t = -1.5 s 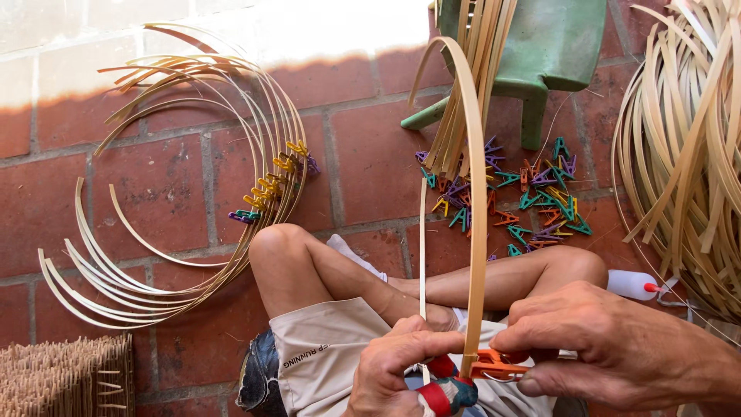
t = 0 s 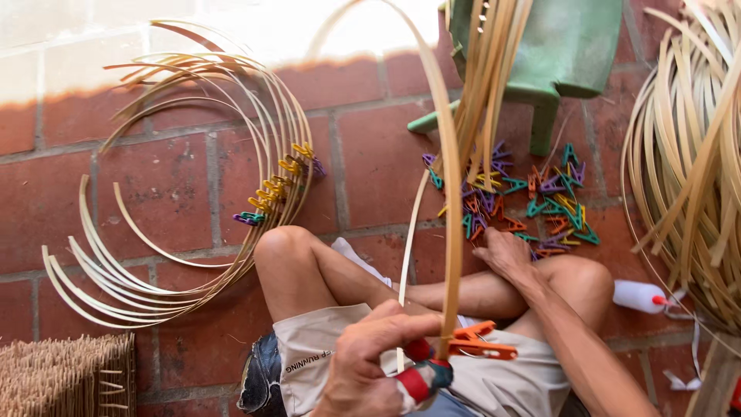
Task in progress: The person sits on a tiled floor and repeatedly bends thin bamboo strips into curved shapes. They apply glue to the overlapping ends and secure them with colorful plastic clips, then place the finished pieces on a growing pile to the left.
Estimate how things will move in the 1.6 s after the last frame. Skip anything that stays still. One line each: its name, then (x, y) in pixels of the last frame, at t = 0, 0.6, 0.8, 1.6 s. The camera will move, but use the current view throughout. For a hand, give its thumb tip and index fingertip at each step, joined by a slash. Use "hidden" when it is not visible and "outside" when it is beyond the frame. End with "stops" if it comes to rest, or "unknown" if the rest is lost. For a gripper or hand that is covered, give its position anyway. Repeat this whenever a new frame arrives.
bent bamboo strip loop: (448, 139) (499, 140) (513, 146) (445, 97)
orange plastic clip: (479, 342) (511, 398) (502, 406) (434, 330)
purple plastic clip: hidden (399, 351) (398, 357) (368, 297)
left hand: (436, 374)/(444, 323) (451, 402)/(434, 331) (447, 398)/(430, 343) (385, 342)/(387, 326)
right hand: (474, 251)/(490, 241) (396, 395)/(379, 368) (395, 395)/(387, 371) (600, 206)/(585, 206)

